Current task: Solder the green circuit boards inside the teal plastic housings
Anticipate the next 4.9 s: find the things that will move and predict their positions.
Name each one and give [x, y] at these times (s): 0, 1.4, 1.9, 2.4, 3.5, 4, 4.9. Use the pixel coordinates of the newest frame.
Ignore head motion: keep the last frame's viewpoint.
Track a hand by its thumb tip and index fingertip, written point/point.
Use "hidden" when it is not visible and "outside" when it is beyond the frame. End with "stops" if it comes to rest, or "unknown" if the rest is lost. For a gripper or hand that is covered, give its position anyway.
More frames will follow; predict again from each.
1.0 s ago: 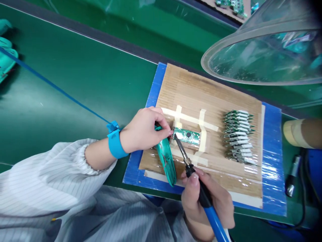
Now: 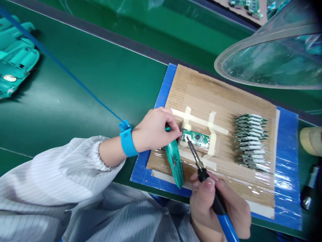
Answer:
blue and black soldering iron: [213, 193] hidden hidden [217, 198] [256, 222] [252, 213] [246, 200]
teal plastic housing: [174, 160] [173, 160] [173, 160] [173, 160] [180, 166] [183, 166] [197, 166]
left hand: [178, 132]/[178, 136] [179, 136]/[176, 138] [179, 136]/[176, 138] [178, 136]/[176, 137] [179, 155]/[179, 160] [186, 152]/[190, 156] [194, 145]/[195, 150]

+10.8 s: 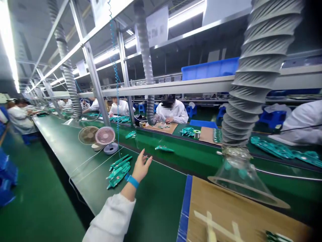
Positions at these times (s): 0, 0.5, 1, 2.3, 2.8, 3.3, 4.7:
teal plastic housing: [120, 176] [124, 176] [148, 193] [210, 222] [210, 222] [210, 222] [204, 239]
pair of teal housings with wires: hidden [214, 158] [214, 158] [214, 158] [203, 149] [186, 158] [173, 176]
left hand: [149, 156]/[146, 151] [121, 179]/[119, 177] [141, 190]/[141, 191] [208, 210]/[207, 206] [201, 155]/[197, 153] [183, 159]/[180, 157] outside

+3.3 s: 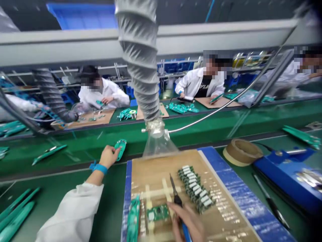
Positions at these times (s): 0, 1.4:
blue and black soldering iron: [179, 207] [180, 240]
teal plastic housing: [133, 219] outside
pair of teal housings with wires: [119, 149] [106, 179]
left hand: [120, 149]/[117, 148] [153, 216]/[154, 220]
right hand: [179, 218]/[172, 206] [177, 230]/[163, 217]

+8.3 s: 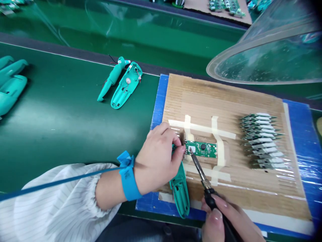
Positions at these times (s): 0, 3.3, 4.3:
blue and black soldering iron: [212, 202] [212, 207] [249, 240]
teal plastic housing: [179, 186] [179, 181] [186, 187]
left hand: [180, 145]/[179, 150] [180, 147]/[178, 150] [172, 182]/[179, 194]
right hand: [211, 204]/[203, 194] [211, 207]/[204, 199] [225, 215]/[245, 213]

